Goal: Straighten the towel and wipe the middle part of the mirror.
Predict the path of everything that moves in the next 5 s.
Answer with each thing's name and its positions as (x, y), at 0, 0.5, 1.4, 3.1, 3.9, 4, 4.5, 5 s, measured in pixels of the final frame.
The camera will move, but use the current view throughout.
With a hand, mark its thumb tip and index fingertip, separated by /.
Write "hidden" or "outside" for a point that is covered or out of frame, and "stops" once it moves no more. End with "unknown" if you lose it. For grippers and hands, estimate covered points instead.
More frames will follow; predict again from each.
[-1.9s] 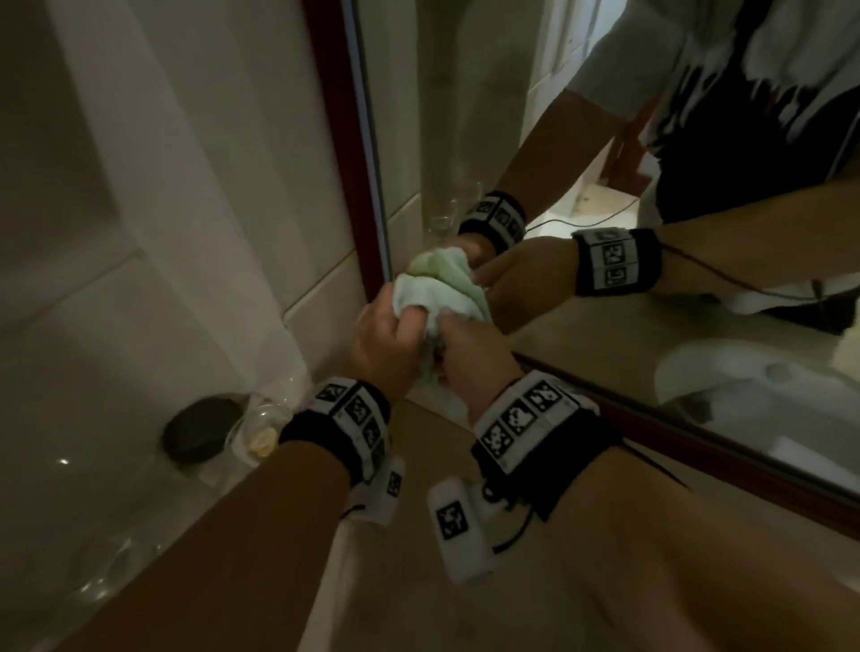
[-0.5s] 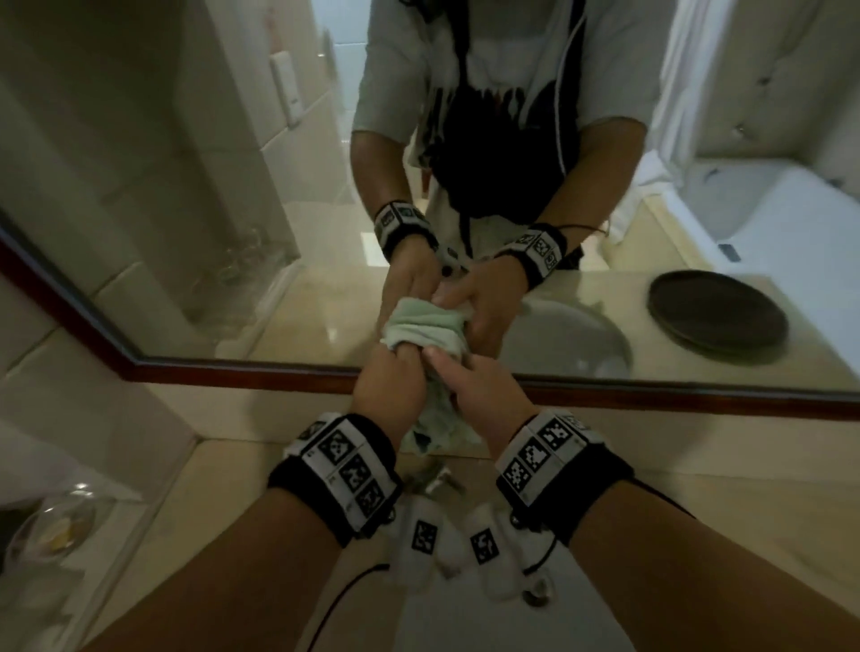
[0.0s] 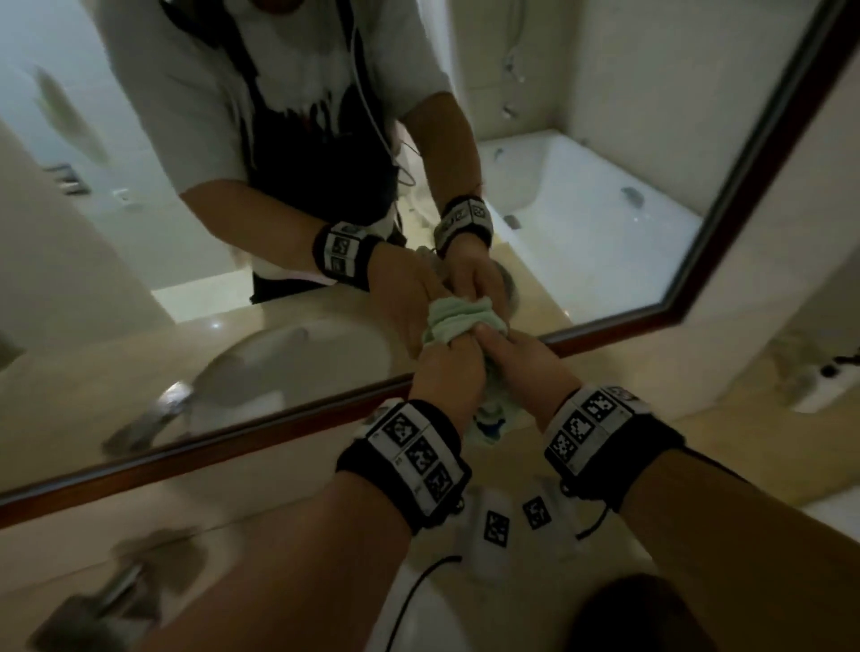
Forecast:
light green towel with blue stripe: (473, 343) (665, 299) (529, 443) (512, 419) outside outside outside outside
left hand: (458, 337)/(464, 350) (661, 300)/(650, 306) (497, 437)/(467, 387) (474, 414)/(495, 419) outside outside outside outside

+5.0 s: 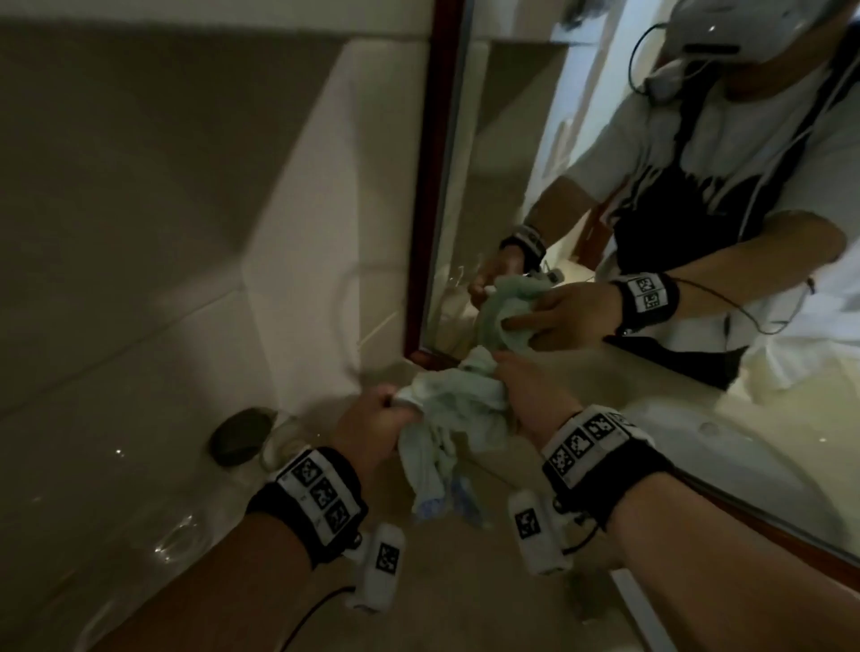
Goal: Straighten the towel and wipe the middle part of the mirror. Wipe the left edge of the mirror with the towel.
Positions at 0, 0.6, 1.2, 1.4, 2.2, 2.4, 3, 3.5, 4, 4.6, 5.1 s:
light green towel with blue stripe: (446, 419) outside outside outside outside hidden outside hidden hidden hidden outside
left hand: (426, 412)/(419, 405) (781, 576)/outside unknown
right hand: (488, 369)/(472, 362) (844, 523)/(823, 543) outside outside unknown

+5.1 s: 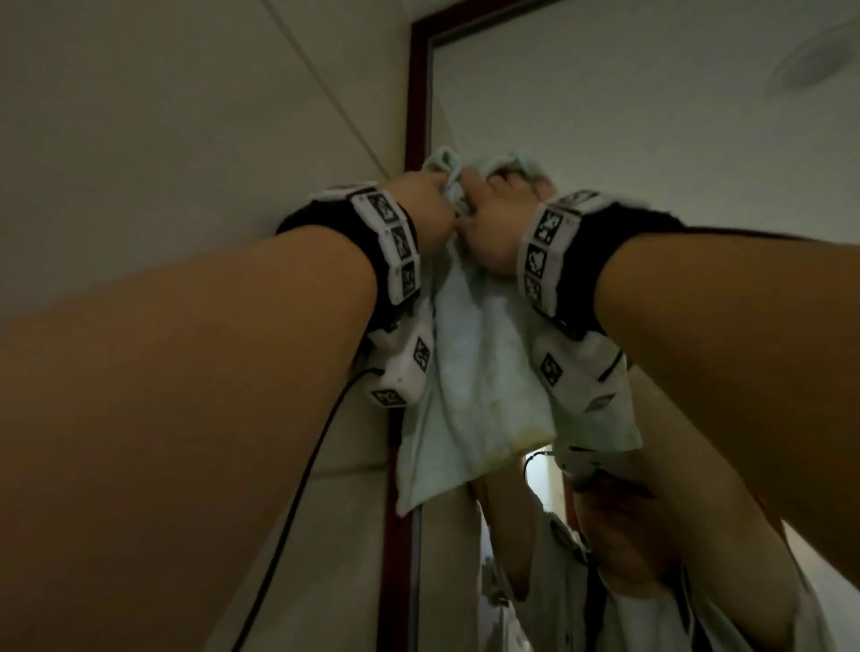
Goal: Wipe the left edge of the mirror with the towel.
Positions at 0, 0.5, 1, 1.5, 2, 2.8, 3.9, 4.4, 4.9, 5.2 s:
light green towel with blue stripe: (470, 356) (482, 364) (486, 361) (482, 369) (475, 377) (489, 559) outside outside outside outside
left hand: (442, 198)/(447, 182) (463, 227)/(458, 197) (484, 231)/(482, 185) (470, 234)/(457, 170) (442, 245)/(449, 199) (443, 429)/(450, 327) (428, 642)/(443, 527) outside outside outside
right hand: (458, 214)/(466, 175) (502, 209)/(486, 188) (503, 214)/(486, 179) (470, 241)/(474, 181) (465, 251)/(466, 201) (482, 407)/(463, 330) (501, 628)/(483, 559) outside outside outside

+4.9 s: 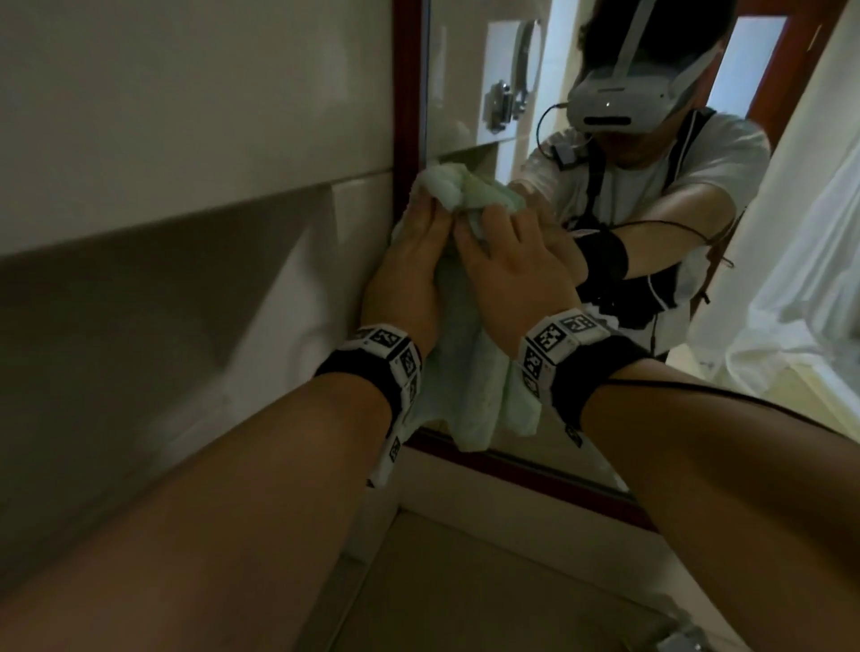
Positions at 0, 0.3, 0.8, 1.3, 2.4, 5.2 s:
light green towel with blue stripe: (460, 329) (457, 366) (445, 441) (451, 502) (506, 440) outside
left hand: (432, 272)/(441, 208) (480, 321)/(475, 271) (439, 400)/(430, 348) (443, 495)/(431, 433) (490, 338)/(446, 355) outside
right hand: (483, 259)/(474, 214) (474, 319)/(466, 271) (459, 409)/(454, 368) (457, 484)/(443, 439) (545, 335)/(531, 309) outside

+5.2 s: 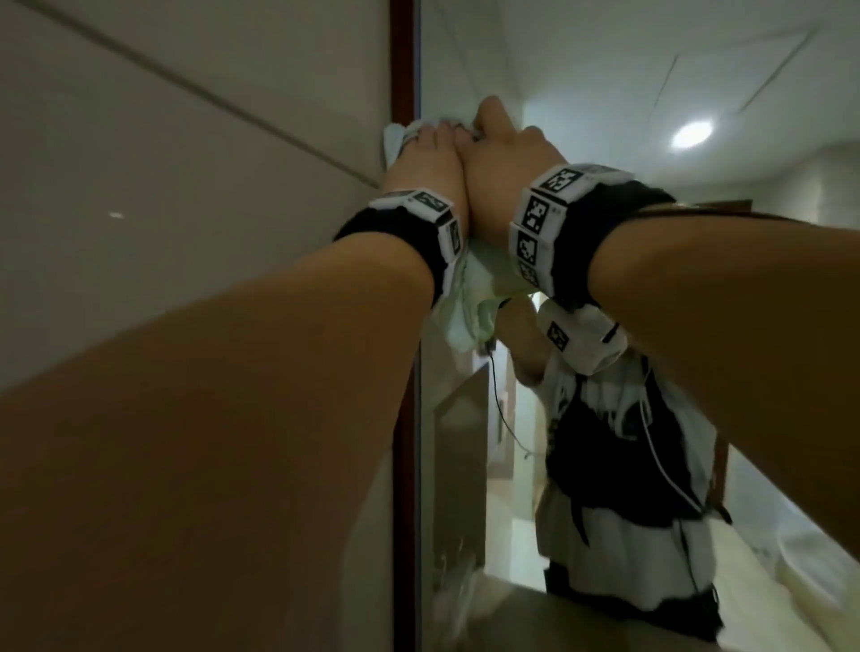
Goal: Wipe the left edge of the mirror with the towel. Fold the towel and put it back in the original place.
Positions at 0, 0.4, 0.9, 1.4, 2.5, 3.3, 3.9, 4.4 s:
light green towel with blue stripe: (464, 255) (458, 398) (450, 564) outside outside hidden hidden hidden
left hand: (452, 184)/(447, 123) (458, 367)/(452, 306) (431, 548)/(434, 483) outside/(428, 611) outside unknown
right hand: (469, 180)/(466, 139) (474, 368)/(462, 313) (470, 555)/(459, 497) outside/(458, 628) outside unknown

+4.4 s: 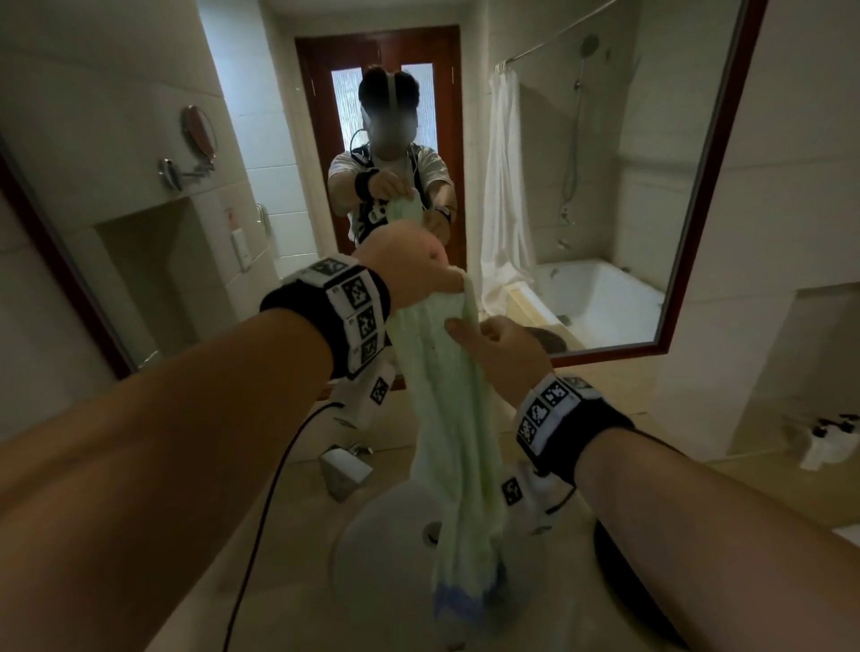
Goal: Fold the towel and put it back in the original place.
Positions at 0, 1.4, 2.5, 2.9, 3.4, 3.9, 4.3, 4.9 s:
light green towel with blue stripe: (457, 437) (367, 484) (418, 451) (430, 416) (448, 414) (546, 447) (534, 386) (533, 471)
left hand: (463, 272)/(426, 284) (295, 355)/(277, 357) (416, 364)/(418, 363) (411, 275)/(409, 277) (361, 322)/(355, 323) (421, 358)/(423, 361) (443, 318)/(444, 318) (447, 460)/(453, 455)
right hand: (449, 319)/(470, 347) (473, 421)/(477, 414) (426, 391)/(425, 399) (496, 480)/(501, 489) (550, 389)/(557, 391) (638, 368)/(641, 368) (643, 341)/(634, 335) (629, 475)/(619, 465)

